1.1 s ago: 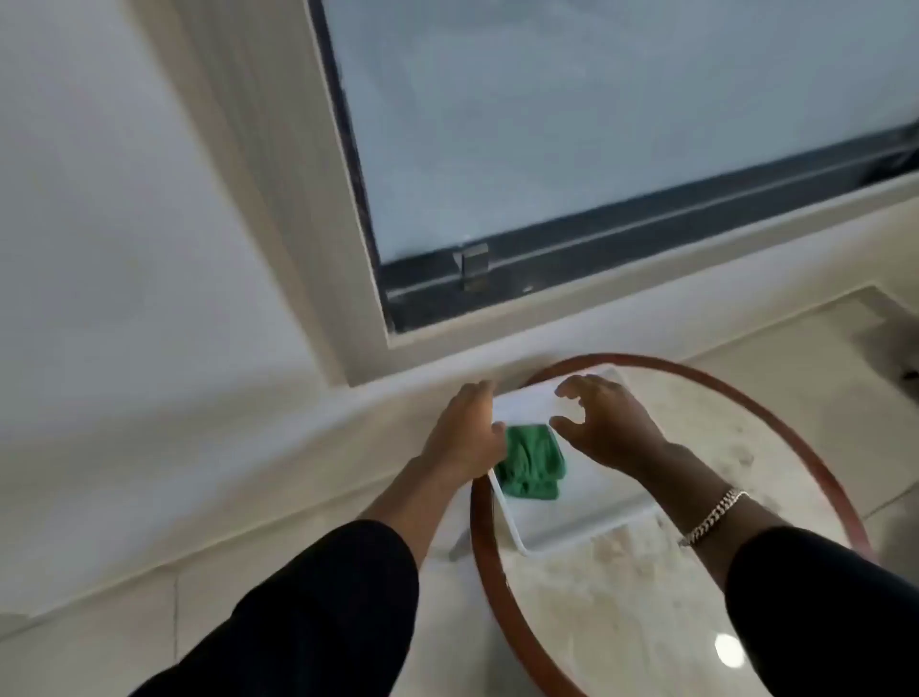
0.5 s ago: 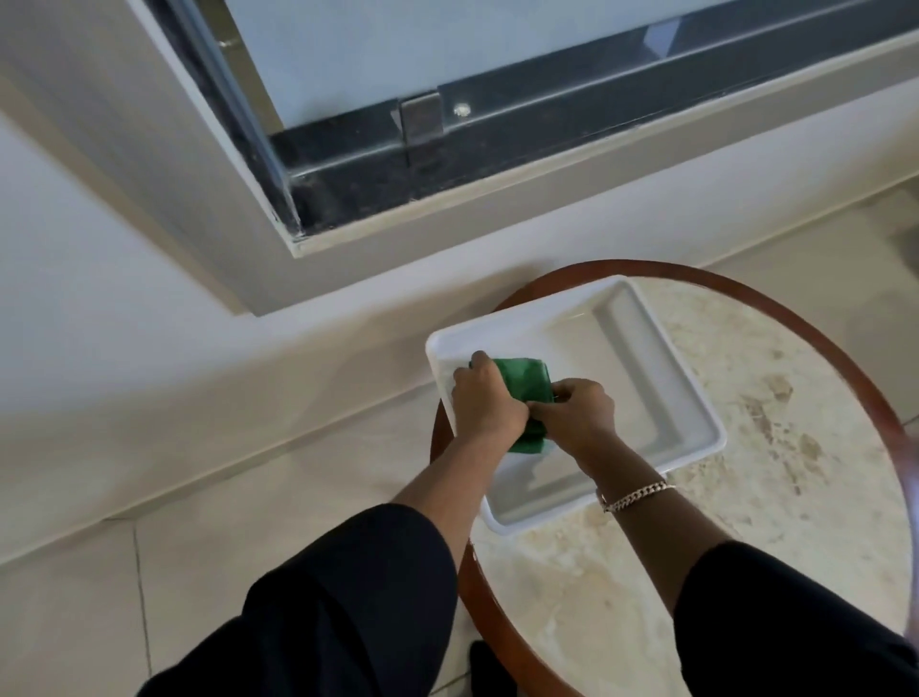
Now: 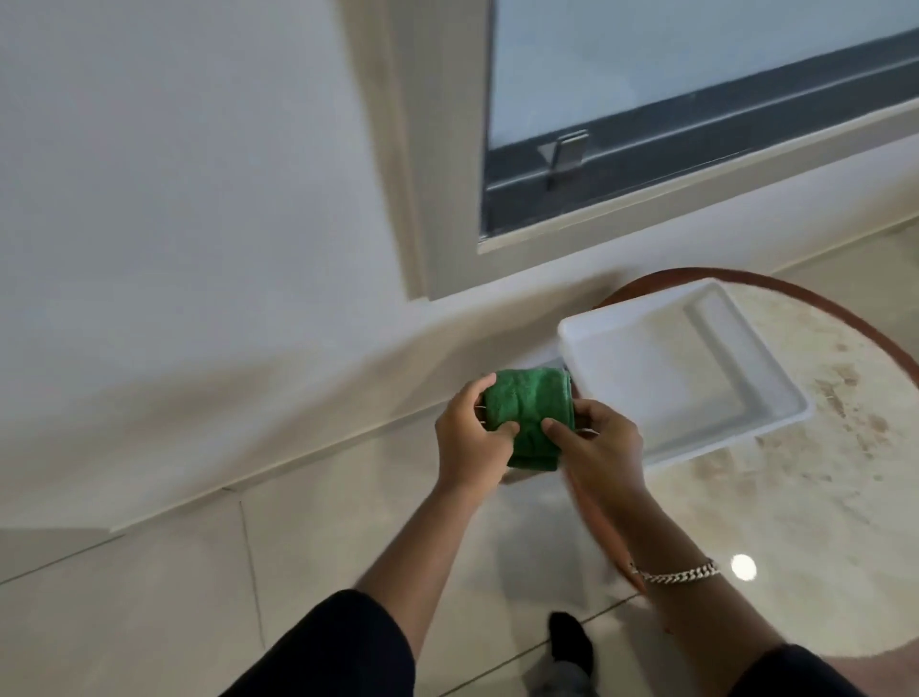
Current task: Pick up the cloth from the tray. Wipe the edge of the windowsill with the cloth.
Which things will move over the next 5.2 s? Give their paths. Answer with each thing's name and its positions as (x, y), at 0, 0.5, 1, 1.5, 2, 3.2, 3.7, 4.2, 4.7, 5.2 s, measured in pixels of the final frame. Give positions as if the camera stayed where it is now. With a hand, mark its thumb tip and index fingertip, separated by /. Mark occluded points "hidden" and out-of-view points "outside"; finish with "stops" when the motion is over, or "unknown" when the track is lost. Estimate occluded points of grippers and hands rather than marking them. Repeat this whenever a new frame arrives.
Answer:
green cloth: (528, 415) (345, 512) (370, 474) (377, 451) (371, 453) (365, 457) (372, 455) (369, 455) (377, 454) (368, 457)
left hand: (514, 427)/(498, 376) (338, 524)/(326, 492) (314, 515)/(291, 492) stops
right hand: (546, 424)/(552, 412) (362, 514)/(363, 504) (386, 471)/(395, 455) (369, 458)/(380, 442) (359, 460)/(371, 447) (357, 462)/(364, 446) (366, 460)/(375, 446) (359, 466)/(370, 451) (370, 461)/(378, 445) (360, 467)/(369, 450)

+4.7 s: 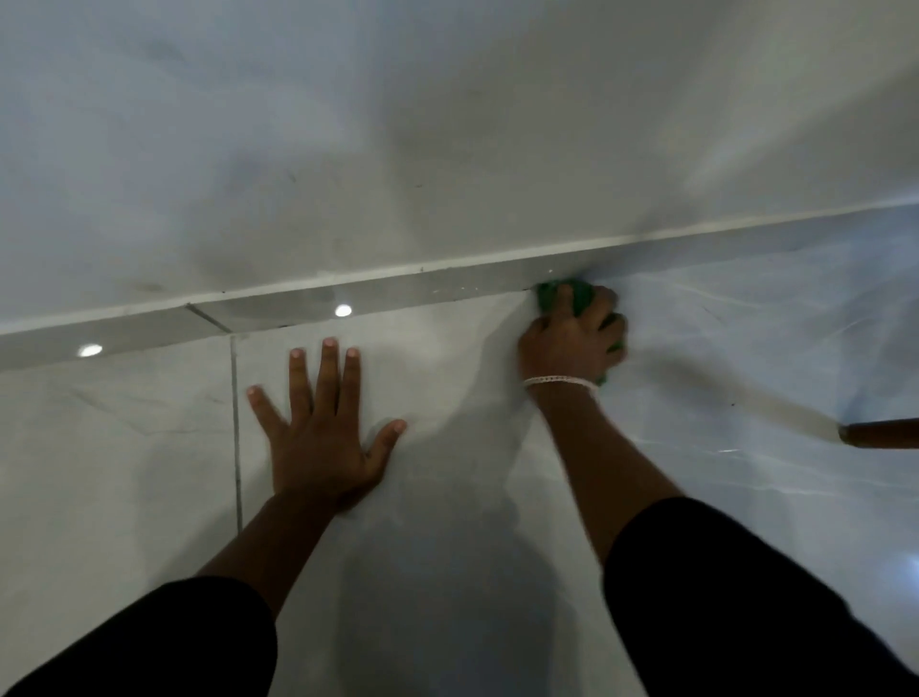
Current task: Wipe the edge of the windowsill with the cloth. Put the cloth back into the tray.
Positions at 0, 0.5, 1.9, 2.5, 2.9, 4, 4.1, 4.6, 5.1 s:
green cloth: (576, 315) (552, 316) (525, 312) (564, 307) (452, 278) (603, 283) (571, 287) (486, 318) hidden
left hand: (397, 422)/(349, 353) (398, 420)/(351, 351) (398, 422)/(352, 350) (395, 423)/(352, 353) (395, 424)/(352, 352) (393, 422)/(351, 356) (394, 423)/(351, 354) (376, 256)/(437, 312) unknown
right hand: (541, 331)/(558, 301) (522, 338)/(538, 307) (506, 348)/(512, 311) (545, 331)/(563, 294) (443, 272)/(499, 282) (597, 286)/(621, 280) (567, 293)/(594, 286) (464, 323)/(490, 261) unknown

